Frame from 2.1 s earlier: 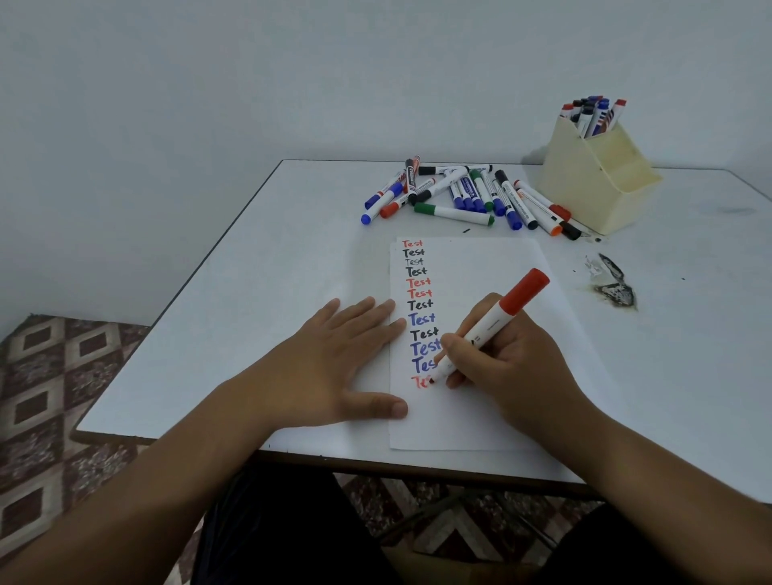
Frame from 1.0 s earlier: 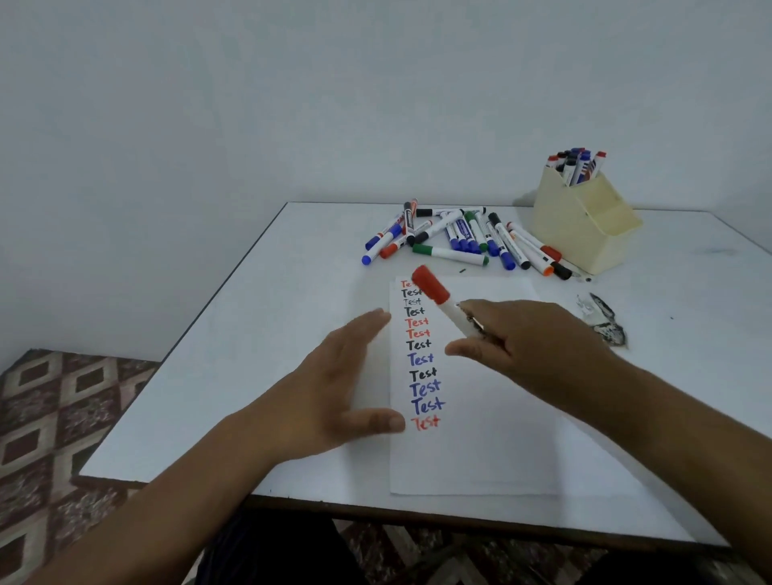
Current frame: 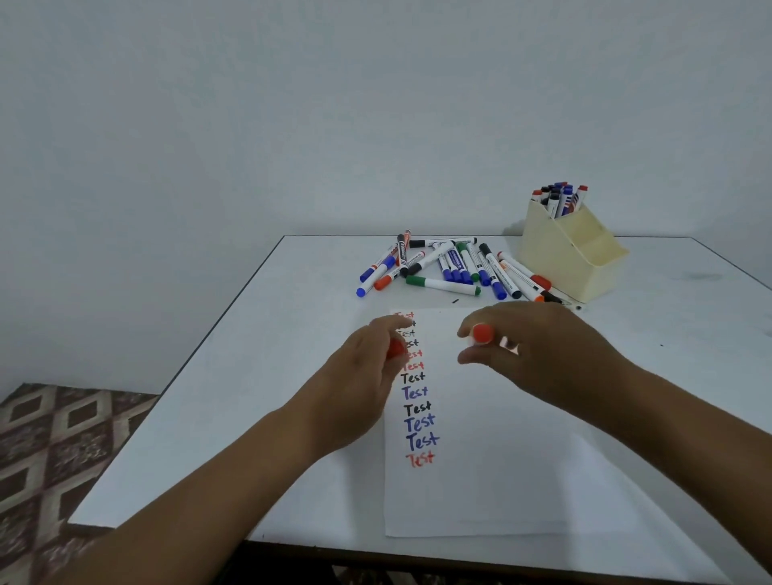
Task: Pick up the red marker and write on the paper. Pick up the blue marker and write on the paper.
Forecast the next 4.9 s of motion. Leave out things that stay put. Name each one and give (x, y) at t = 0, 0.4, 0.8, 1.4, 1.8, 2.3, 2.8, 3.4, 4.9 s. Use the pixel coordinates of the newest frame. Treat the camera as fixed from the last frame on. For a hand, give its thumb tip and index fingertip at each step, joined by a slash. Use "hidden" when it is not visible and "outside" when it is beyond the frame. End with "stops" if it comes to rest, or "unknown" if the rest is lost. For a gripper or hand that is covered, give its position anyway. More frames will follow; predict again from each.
red-capped white marker: (482, 334) (480, 348) (453, 358) (477, 329) (561, 201) (589, 165) (583, 173) (564, 207) (585, 201)
blue marker with red band and printed label: (375, 267) (375, 267) (375, 267) (375, 267) (375, 267) (375, 267) (375, 267) (375, 267) (358, 263)
left hand: (410, 355)/(415, 327) (399, 360)/(405, 346) (410, 366)/(414, 363) (439, 361)/(431, 344) (419, 321)/(405, 288) (420, 327)/(409, 297) (420, 327)/(408, 300) (421, 328)/(408, 300) (336, 278)/(331, 278)
right hand: (459, 354)/(455, 335) (465, 361)/(462, 339) (452, 370)/(448, 346) (465, 345)/(464, 313) (566, 190)/(577, 166) (603, 148)/(609, 135) (591, 157)/(597, 140) (576, 214)/(573, 195) (443, 373)/(443, 321)

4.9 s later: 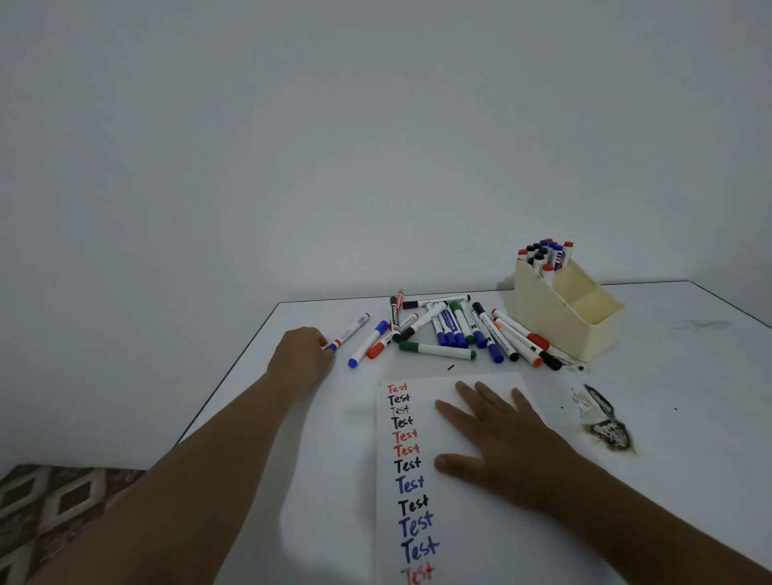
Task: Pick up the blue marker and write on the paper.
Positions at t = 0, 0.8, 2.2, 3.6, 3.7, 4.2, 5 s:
blue marker with red band and printed label: (347, 333) (405, 367) (437, 395) (454, 368) (459, 366) (413, 407) (410, 444)
left hand: (327, 349)/(322, 349) (347, 407)/(353, 390) (410, 426)/(413, 415) (409, 438)/(390, 373) (375, 436)/(378, 379) (374, 438)/(383, 399) (380, 447)/(396, 398)
right hand: (438, 459)/(436, 395) (413, 379)/(409, 358) (418, 391)/(417, 418) (436, 358)/(434, 367) (439, 366)/(437, 372) (440, 432)/(433, 400) (450, 460)/(427, 431)

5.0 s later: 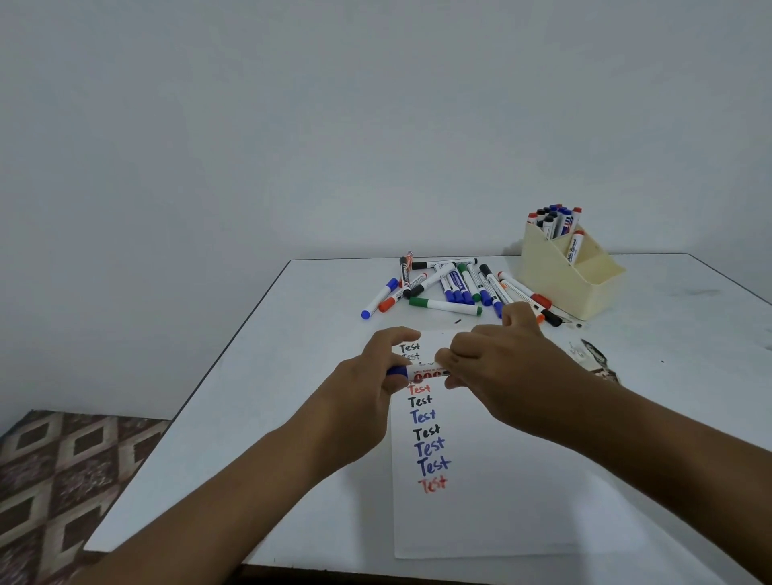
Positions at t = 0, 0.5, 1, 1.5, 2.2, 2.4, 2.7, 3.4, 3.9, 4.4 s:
blue marker with red band and printed label: (428, 373) (503, 394) (503, 436) (503, 459) (507, 460) (511, 458) (516, 454) (521, 448) (502, 387) (444, 341)
left hand: (401, 375)/(416, 335) (418, 477)/(411, 381) (409, 525)/(408, 441) (408, 529)/(409, 445) (409, 527)/(410, 444) (409, 525)/(408, 445) (408, 527)/(413, 445) (408, 528)/(413, 446) (409, 535)/(414, 448) (414, 376)/(415, 319)
right hand: (460, 392)/(442, 365) (465, 397)/(476, 379) (442, 460)/(453, 443) (433, 487)/(456, 491) (438, 490)/(465, 497) (440, 486)/(467, 494) (446, 480)/(471, 488) (452, 478)/(479, 487) (469, 418)/(484, 362) (472, 364)/(452, 340)

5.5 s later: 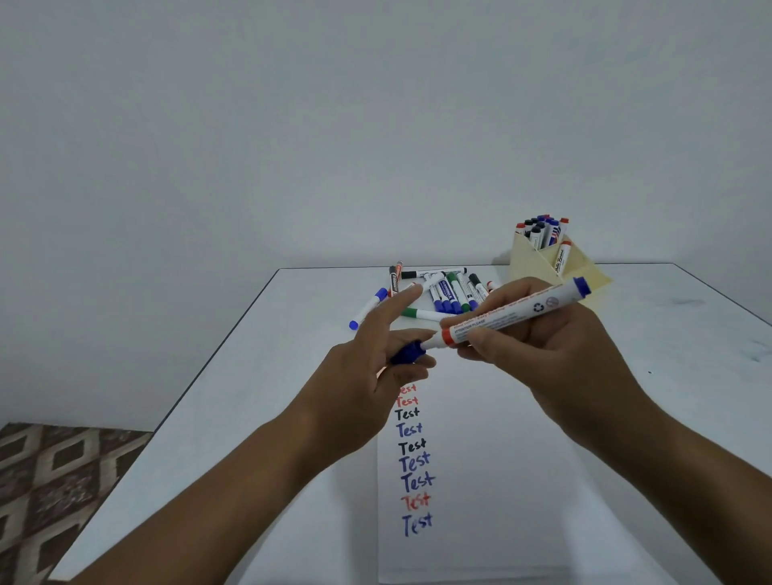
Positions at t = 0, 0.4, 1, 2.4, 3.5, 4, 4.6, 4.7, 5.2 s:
blue marker with red band and printed label: (507, 315) (486, 343) (477, 373) (556, 250) (562, 255) stops
blue-capped plain white marker: (369, 309) (369, 309) (369, 309) (369, 309) (339, 301) (353, 317) (419, 307) (426, 314) (425, 324)
left hand: (417, 361)/(427, 296) (412, 352)/(425, 339) (418, 369)/(422, 356) (412, 366)/(391, 329) (328, 300)/(325, 304) (356, 288)/(353, 281) (409, 342)/(395, 299) (406, 337)/(406, 304) (411, 340)/(413, 299)
right hand: (471, 335)/(475, 321) (452, 350)/(465, 347) (437, 384)/(456, 376) (546, 256)/(562, 216) (428, 417)/(420, 367) (397, 368)/(395, 315) (401, 327)/(409, 297) (405, 332)/(413, 305) (416, 331)/(417, 312)

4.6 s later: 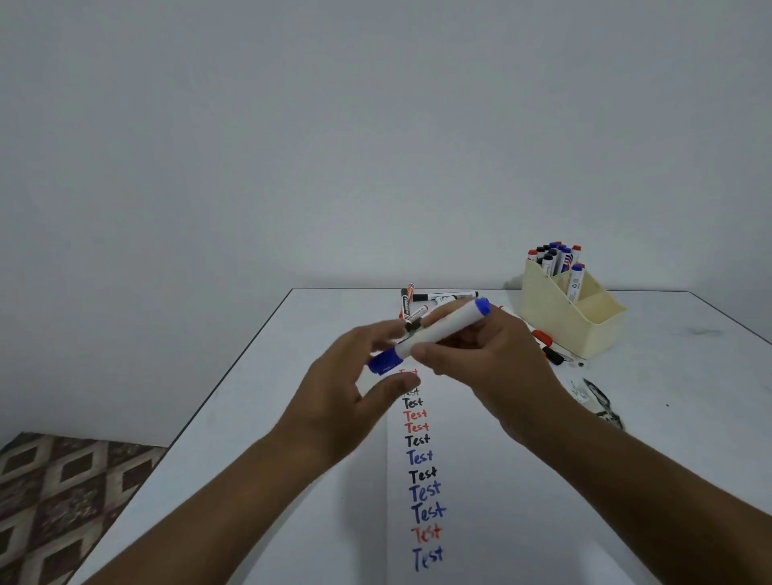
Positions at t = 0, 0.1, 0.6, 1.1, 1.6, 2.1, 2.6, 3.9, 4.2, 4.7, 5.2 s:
blue-capped plain white marker: (432, 335) (438, 343) (439, 354) (436, 379) (424, 386) (429, 404) (527, 459) (485, 534) (477, 539) (488, 537) (495, 529)
left hand: (421, 371)/(408, 327) (419, 365)/(419, 332) (423, 369)/(426, 327) (394, 397)/(400, 363) (397, 397)/(405, 391) (408, 413)/(414, 406) (397, 569)/(408, 483) outside/(403, 528) stops
right hand: (414, 355)/(422, 325) (418, 361)/(426, 335) (430, 361)/(430, 341) (441, 392)/(444, 364) (447, 403)/(448, 375) (448, 429)/(446, 397) (470, 461)/(486, 451) (423, 568)/(440, 570) (418, 579)/(439, 580) (426, 574)/(446, 578) (434, 559)/(458, 571)

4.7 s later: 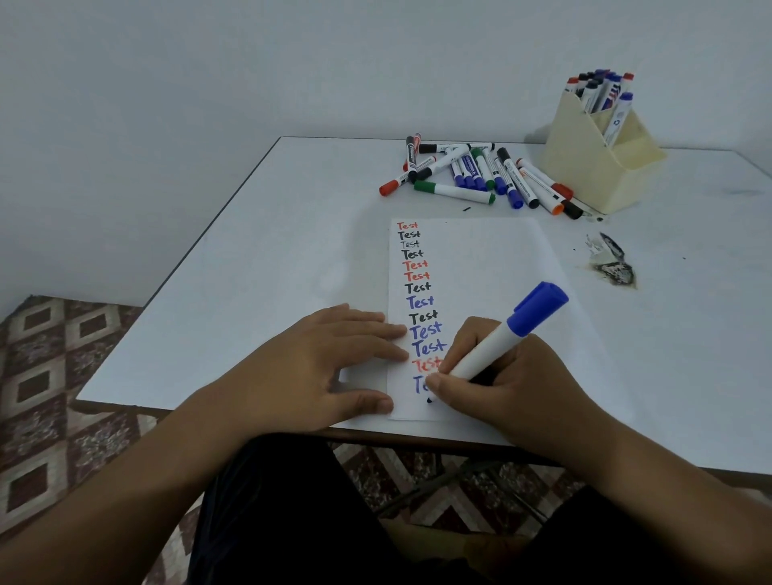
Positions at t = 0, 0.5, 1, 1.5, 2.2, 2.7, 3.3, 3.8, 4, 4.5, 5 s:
blue-capped plain white marker: (498, 343) (506, 337) (505, 344) (510, 303) (465, 254) (566, 179) (513, 226) (516, 238) (502, 241) (645, 211) (665, 235)
left hand: (395, 399)/(407, 348) (395, 400)/(406, 349) (396, 399)/(407, 349) (395, 402)/(408, 349) (443, 255)/(443, 242) (426, 250)/(443, 188) (434, 252)/(469, 212) (454, 252)/(477, 196) (457, 243)/(472, 187) (450, 241)/(429, 209) (449, 253)/(433, 216)
right hand: (428, 381)/(448, 383) (436, 370)/(460, 378) (439, 374)/(460, 381) (452, 337)/(464, 284) (482, 274)/(477, 264) (535, 195)/(529, 181) (480, 245)/(493, 217) (509, 241)/(492, 222) (520, 250)/(505, 228) (647, 226)/(649, 231) (666, 247)/(671, 247)

